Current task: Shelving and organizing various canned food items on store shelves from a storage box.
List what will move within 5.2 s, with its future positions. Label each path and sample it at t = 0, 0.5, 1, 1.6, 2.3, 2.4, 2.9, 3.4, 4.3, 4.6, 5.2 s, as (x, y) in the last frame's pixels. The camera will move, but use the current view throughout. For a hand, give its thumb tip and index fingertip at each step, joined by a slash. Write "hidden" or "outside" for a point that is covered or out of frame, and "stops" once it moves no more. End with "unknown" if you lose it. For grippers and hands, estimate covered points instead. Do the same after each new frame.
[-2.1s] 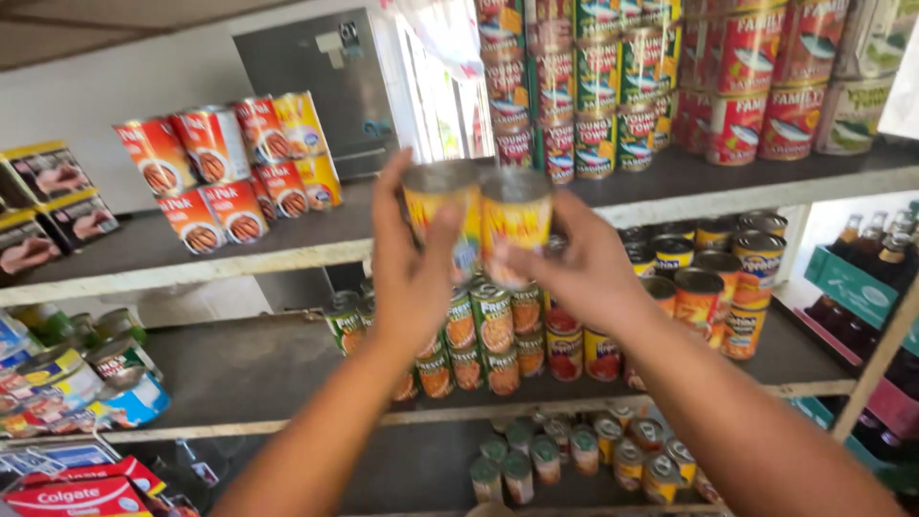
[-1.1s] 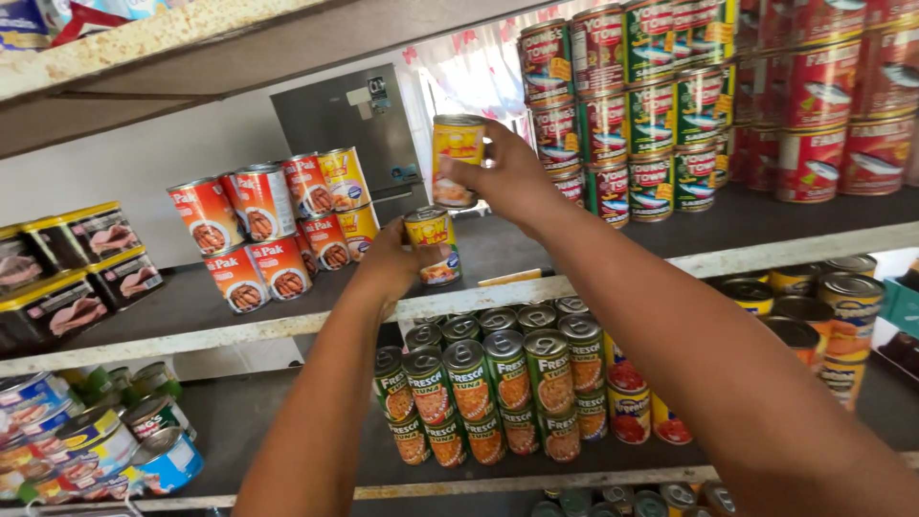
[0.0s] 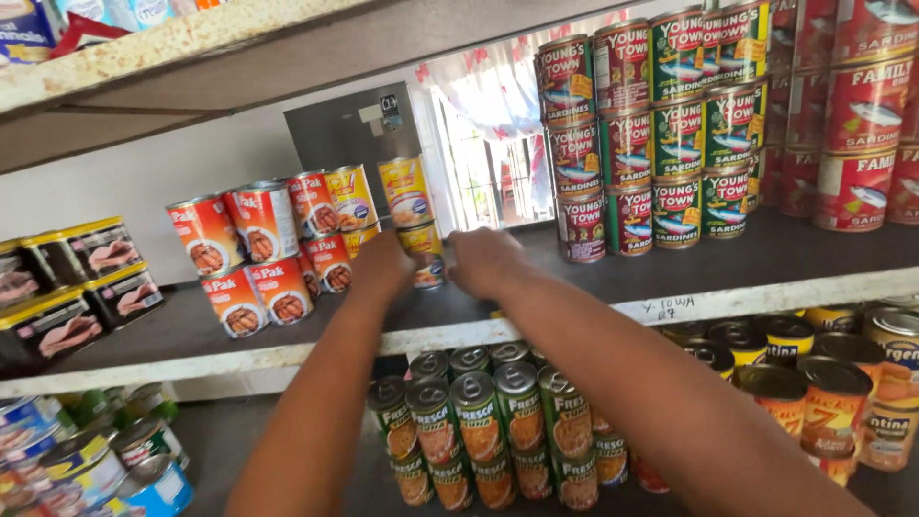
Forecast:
yellow Wow Ulam can: (422, 256) hidden hidden hidden hidden hidden hidden hidden hidden hidden (390, 233)
yellow Wow Ulam can: (405, 191) (384, 196) (380, 193) (380, 185) stops
left hand: (430, 259)/(407, 249) (425, 255)/(424, 249) (418, 260)/(418, 265) (438, 251)/(441, 243) outside outside outside outside outside outside outside
right hand: (444, 274)/(454, 243) (453, 289)/(453, 275) (458, 288)/(454, 282) (442, 239)/(449, 235) outside outside outside outside outside outside outside

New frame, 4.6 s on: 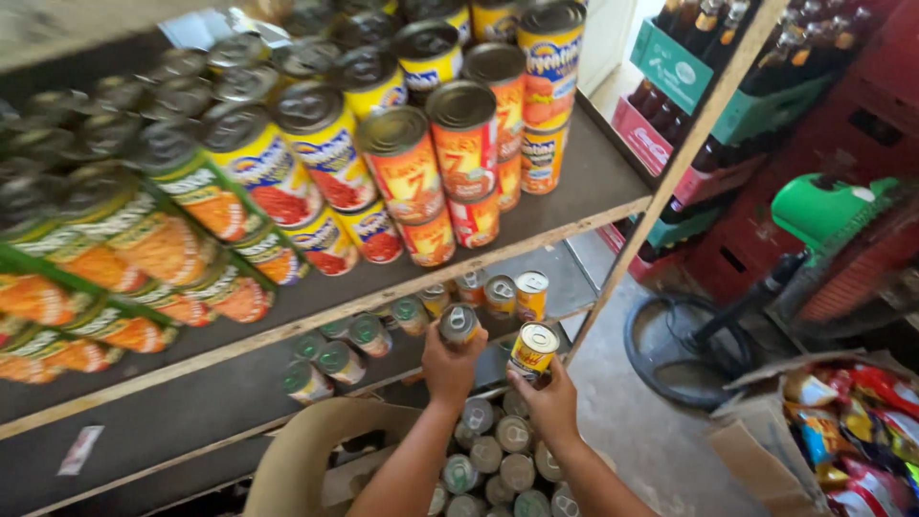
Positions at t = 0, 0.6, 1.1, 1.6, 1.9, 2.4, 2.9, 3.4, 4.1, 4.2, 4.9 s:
yellow Wow Ulam can: (459, 329) (314, 399) hidden outside outside outside outside outside outside stops
yellow Wow Ulam can with green band: (533, 353) (408, 345) outside outside outside outside outside outside outside stops
left hand: (484, 334)/(448, 319) (333, 392)/(299, 357) unknown
right hand: (509, 372)/(524, 350) (376, 410)/(387, 358) unknown

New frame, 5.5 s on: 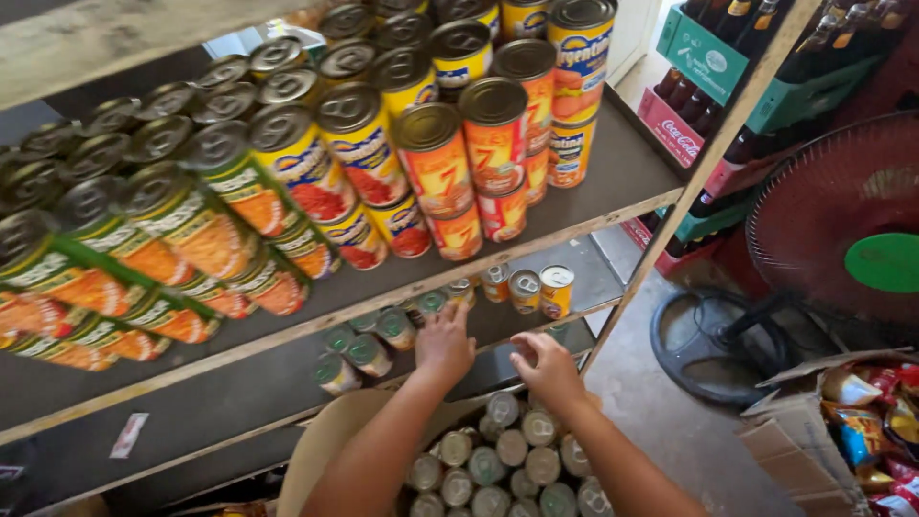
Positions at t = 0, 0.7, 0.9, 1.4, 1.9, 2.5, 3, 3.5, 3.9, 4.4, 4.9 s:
yellow Wow Ulam can with green band: (459, 293) (503, 322) (548, 348) (583, 358) (561, 360) (274, 223) outside outside outside outside outside
yellow Wow Ulam can: (526, 292) (526, 292) (526, 292) (534, 298) (512, 356) outside outside outside outside outside outside
left hand: (476, 343)/(468, 307) (498, 334)/(496, 323) (530, 359)/(536, 343) (528, 304)/(534, 270) (519, 365)/(484, 322) outside outside outside outside outside outside
right hand: (513, 354)/(514, 339) (517, 369)/(536, 319) (526, 362)/(541, 328) (574, 366)/(579, 344) (553, 363)/(549, 342) (194, 350)/(210, 204) unknown

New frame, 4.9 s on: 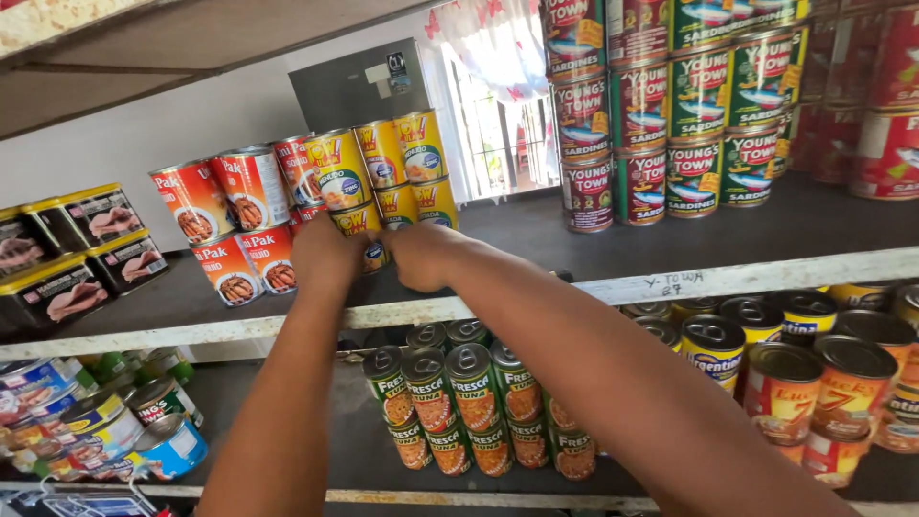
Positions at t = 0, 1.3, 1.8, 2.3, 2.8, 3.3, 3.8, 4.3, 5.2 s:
yellow Wow Ulam can with green band: (340, 171) (306, 167) stops
yellow Wow Ulam can: (360, 238) (327, 228) stops
orange-yellow Wow Ulam can: outside outside outside outside outside outside outside (676, 400) (507, 230)
yellow Wow Ulam can: outside outside outside outside outside outside outside (805, 403) (568, 137)
left hand: (373, 238)/(338, 229) (532, 322)/(522, 314) outside outside outside outside outside/(743, 506) (749, 418)/(628, 325) (512, 225)/(492, 186)
right hand: (402, 267)/(376, 232) (586, 342)/(566, 303) outside outside outside outside outside (767, 419)/(747, 358) (547, 123)/(560, 103)

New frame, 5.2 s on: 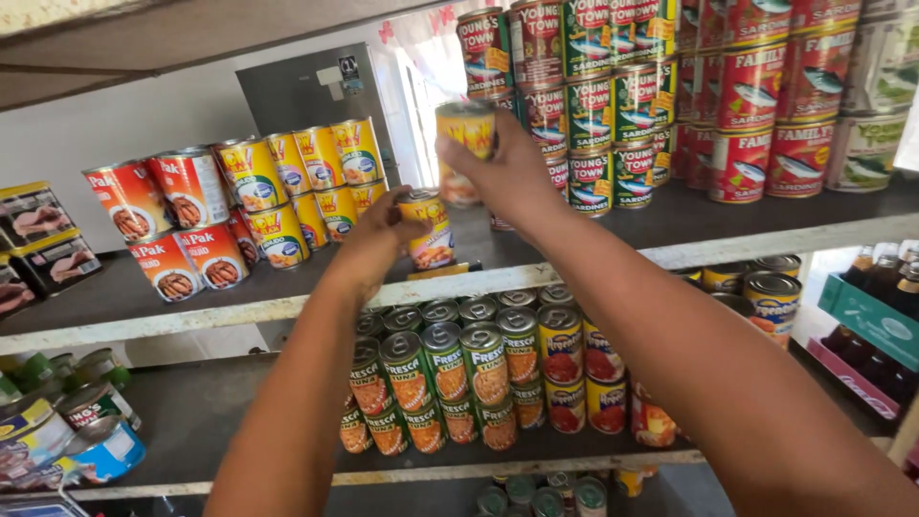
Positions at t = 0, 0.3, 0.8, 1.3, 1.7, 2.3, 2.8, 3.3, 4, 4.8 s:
orange-yellow Wow Ulam can: (427, 230) (422, 231) (418, 232) (336, 231) (316, 227) (303, 229) stops
yellow Wow Ulam can: (467, 152) (408, 150) (399, 153) (314, 167) (290, 167) (276, 167) stops
yellow Wow Ulam can with green band: hidden hidden hidden hidden hidden hidden hidden (661, 474) (626, 468) outside
left hand: (428, 225)/(415, 191) (437, 228)/(413, 192) (429, 227)/(414, 205) (352, 232)/(321, 217) (315, 237)/(280, 212) (303, 234)/(296, 227) (481, 358)/(478, 362) outside (640, 495)/(631, 464) (661, 487)/(650, 469)
right hand: (442, 141)/(460, 124) (375, 142)/(409, 122) (367, 157)/(422, 124) (365, 241)/(356, 201) (350, 253)/(324, 222) (348, 253)/(323, 233) (534, 357)/(516, 323) outside outside outside/(679, 497)

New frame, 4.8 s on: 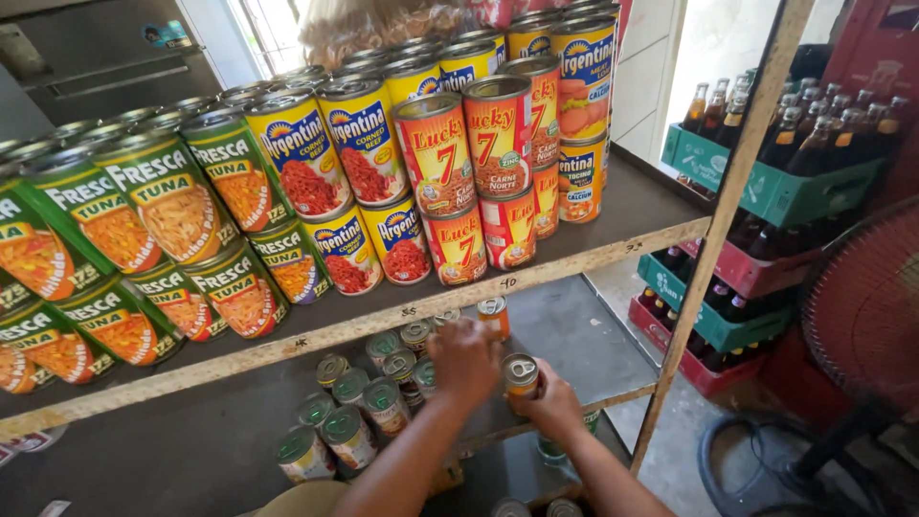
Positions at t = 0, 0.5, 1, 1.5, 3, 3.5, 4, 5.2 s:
yellow Wow Ulam can with green band: (521, 381) (524, 379) (558, 399) hidden outside outside outside outside
yellow Wow Ulam can: hidden hidden (515, 383) (488, 418) outside outside outside outside
left hand: (499, 351)/(487, 334) (466, 321)/(462, 315) (516, 391)/(519, 368) (499, 439)/(474, 405) outside outside outside outside
right hand: (504, 395)/(522, 359) (512, 398)/(533, 363) (542, 418)/(548, 381) unknown

